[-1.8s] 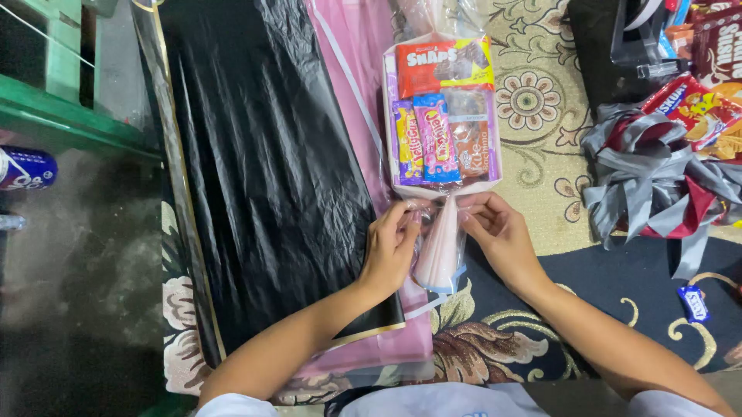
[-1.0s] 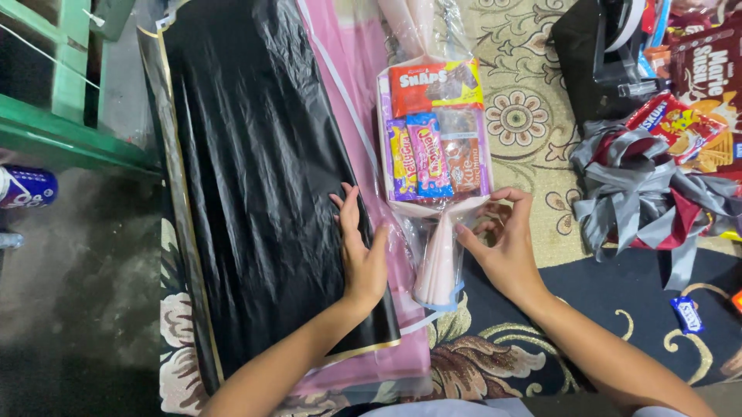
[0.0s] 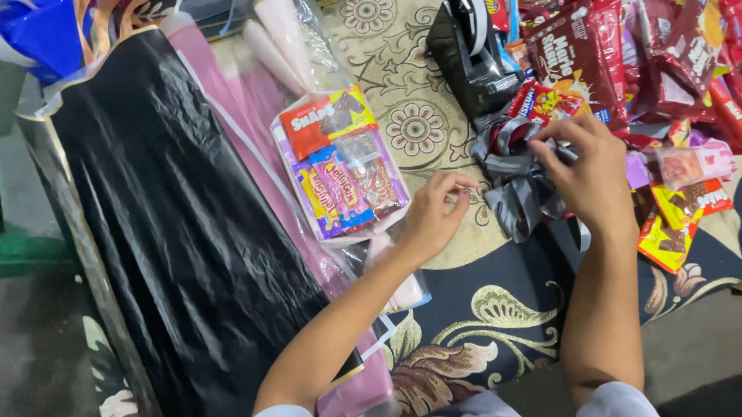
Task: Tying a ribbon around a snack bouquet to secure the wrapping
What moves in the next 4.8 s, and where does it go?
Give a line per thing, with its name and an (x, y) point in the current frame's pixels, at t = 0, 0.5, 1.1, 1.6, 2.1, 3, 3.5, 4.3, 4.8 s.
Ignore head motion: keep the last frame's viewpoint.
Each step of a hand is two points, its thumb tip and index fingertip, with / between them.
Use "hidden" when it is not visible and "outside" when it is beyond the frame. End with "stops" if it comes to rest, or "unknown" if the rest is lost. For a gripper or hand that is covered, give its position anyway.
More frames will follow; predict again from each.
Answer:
gray satin ribbon: hidden hidden hidden hidden hidden (477, 182) (477, 190) (389, 156) (357, 171)
tangled bunch of gray and maroon ribbons: (527, 174) (536, 156) (516, 182) (511, 181) (513, 175) (533, 169) (533, 169) (519, 158) (525, 161)
left hand: (466, 194)/(477, 188) (477, 201)/(470, 162) (435, 211)/(439, 212) (488, 223)/(494, 213) (479, 212)/(469, 177) (462, 199)/(460, 195) (465, 205)/(456, 177) (314, 146)/(312, 136) (451, 194)/(450, 159)
right hand: (533, 142)/(537, 140) (473, 199)/(475, 190) (523, 160)/(530, 162) (520, 155)/(513, 153) (502, 181)/(511, 180) (458, 237)/(458, 226) (473, 206)/(490, 209) (490, 182)/(491, 179) (460, 192)/(464, 176)

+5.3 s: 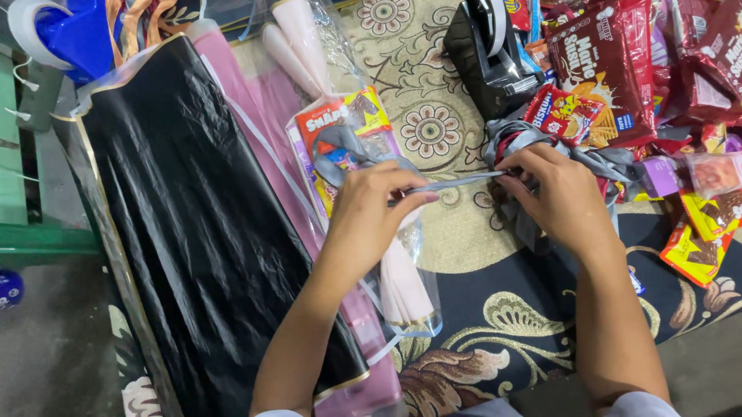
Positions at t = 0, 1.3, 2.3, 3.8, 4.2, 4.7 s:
gray satin ribbon: (388, 171) (328, 184) (315, 186) stops
gray satin ribbon: hidden hidden hidden (508, 149) (508, 148) (499, 162)
tangled bunch of gray and maroon ribbons: (545, 156) (546, 158) (536, 175) (536, 188) (534, 189) (546, 189)
left hand: (435, 197)/(433, 191) (279, 182)/(282, 181) (495, 230)/(509, 184) (472, 186)/(475, 153) (482, 195)/(479, 153) (481, 197)/(473, 143)
right hand: (505, 184)/(503, 168) (513, 178)/(513, 176) (557, 144)/(553, 135) (531, 146)/(537, 143) (531, 148)/(526, 146) (503, 173)/(507, 144)

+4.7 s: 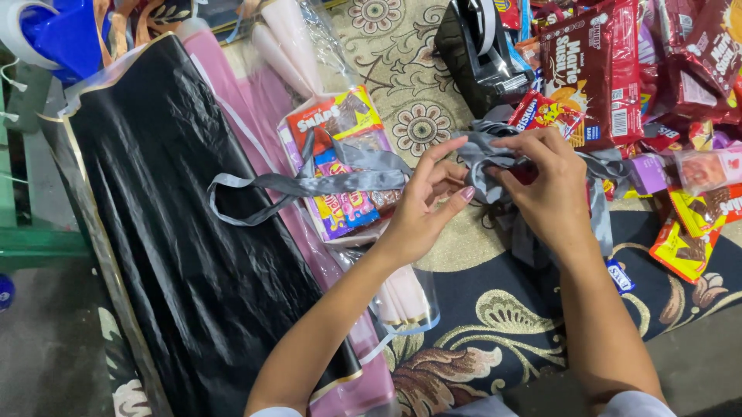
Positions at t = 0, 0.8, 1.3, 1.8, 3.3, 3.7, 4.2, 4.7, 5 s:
gray satin ribbon: (487, 160) (415, 157) (431, 178) (406, 166) (400, 165) (328, 165) (349, 160) (338, 182) (343, 215)
tangled bunch of gray and maroon ribbons: (533, 185) (525, 177) (523, 177) (521, 174) (516, 163) (514, 167) (522, 189) stops
left hand: (469, 194)/(461, 141) (379, 160)/(358, 122) (410, 178)/(413, 168) (367, 194)/(392, 134) (376, 171)/(380, 163) (265, 108)/(276, 110) (311, 133)/(307, 125) (318, 221)/(318, 198) (343, 251)/(357, 240)
right hand: (492, 170)/(495, 142) (510, 180)/(496, 149) (510, 184)/(498, 150) (507, 182)/(498, 149) (511, 164)/(512, 152) (494, 155)/(490, 150) (406, 204)/(399, 183) (379, 201)/(385, 180) (409, 212)/(405, 188)

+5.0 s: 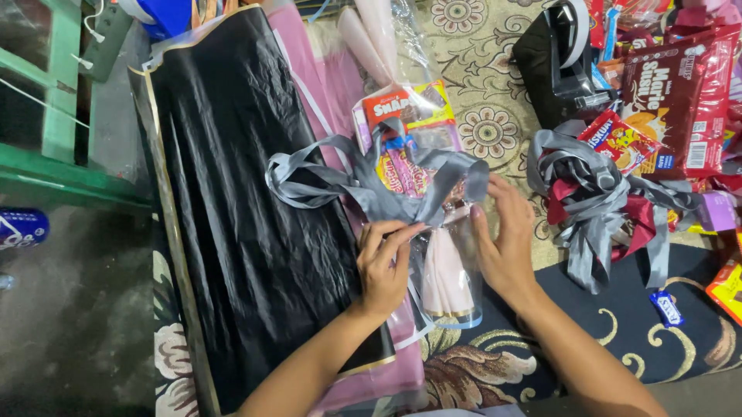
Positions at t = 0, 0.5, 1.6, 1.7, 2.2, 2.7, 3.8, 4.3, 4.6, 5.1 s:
gray satin ribbon: (304, 180) (304, 180) (319, 165) (314, 163) (314, 175) (306, 176) stops
gray satin ribbon: (412, 199) (400, 210) (403, 214) (406, 214) (418, 216) (412, 212) (444, 226) (445, 247) (443, 238) (422, 237)
left hand: (406, 234)/(424, 225) (418, 248)/(428, 236) (360, 196)/(331, 164) (376, 192)/(342, 154) (401, 152)/(396, 151) (366, 190)/(373, 163) (431, 228)/(429, 221) (455, 255)/(458, 229) (410, 244)/(426, 228) (393, 242)/(388, 255)
right hand: (477, 207)/(476, 184) (435, 254)/(431, 230) (449, 237)/(444, 236) (456, 233)/(451, 231) (467, 224)/(464, 220) (469, 222)/(468, 218) (464, 233)/(468, 219) (457, 242)/(455, 236) (458, 242)/(461, 233) (488, 218)/(500, 258)

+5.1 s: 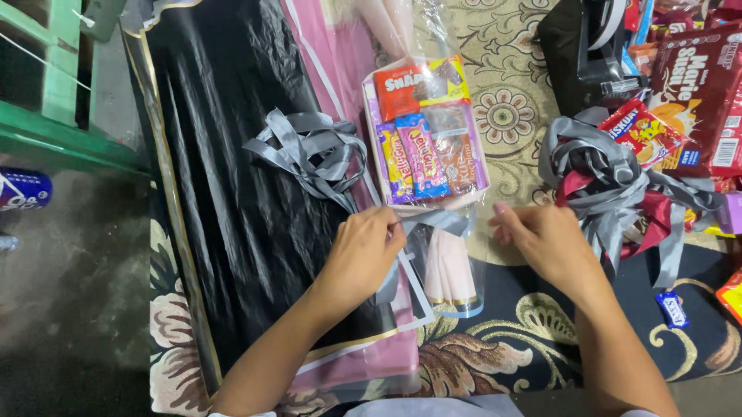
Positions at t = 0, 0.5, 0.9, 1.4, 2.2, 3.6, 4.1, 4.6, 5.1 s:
cellophane-wrapped snack bouquet: (425, 136) (436, 118) (442, 109) (430, 118) stops
gray satin ribbon: (427, 221) (418, 199) (398, 193) (378, 222) (391, 246) (380, 193) (462, 144) (470, 97) (430, 125)
left hand: (396, 224)/(390, 237) (409, 202)/(419, 205) (404, 207)/(407, 209) (408, 243)/(423, 214) (389, 267)/(406, 230) (342, 171)/(340, 164) (343, 149)/(360, 134) (431, 141)/(440, 117) (436, 139)/(431, 129)
right hand: (497, 205)/(506, 247) (486, 215)/(459, 202) (491, 203)/(468, 199) (467, 219)/(449, 213) (464, 227)/(456, 218) (426, 200)/(431, 195) (486, 162)/(485, 151) (479, 127)/(499, 142) (444, 134)/(456, 105)

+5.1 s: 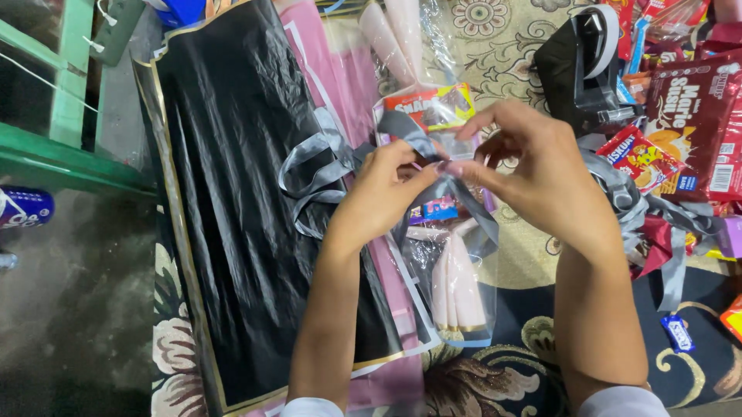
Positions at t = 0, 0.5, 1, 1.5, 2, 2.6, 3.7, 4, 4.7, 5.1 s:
gray satin ribbon: (313, 174) (313, 174) (313, 174) (313, 174) (313, 174) (304, 157) (309, 157) (304, 161) (304, 161) (342, 189)
gray satin ribbon: (435, 156) (432, 157) (426, 159) (434, 170) (442, 132) (445, 152) (437, 138) (438, 139) (434, 139) (493, 121)
left hand: (441, 169)/(435, 158) (443, 169)/(439, 181) (442, 174)/(434, 176) (436, 168)/(428, 185) (402, 212)/(351, 185) (373, 177)/(368, 180) (384, 199)/(336, 225) (373, 212)/(346, 211) (357, 159)/(356, 111) (338, 159)/(330, 129)
right hand: (449, 167)/(460, 140) (453, 161)/(447, 142) (577, 373)/(580, 392) (455, 206)/(466, 164) (477, 152)/(483, 155) (477, 156)/(481, 156) (473, 188)/(488, 174) (476, 193)/(481, 174) (469, 179)/(475, 159) (511, 157)/(523, 156)

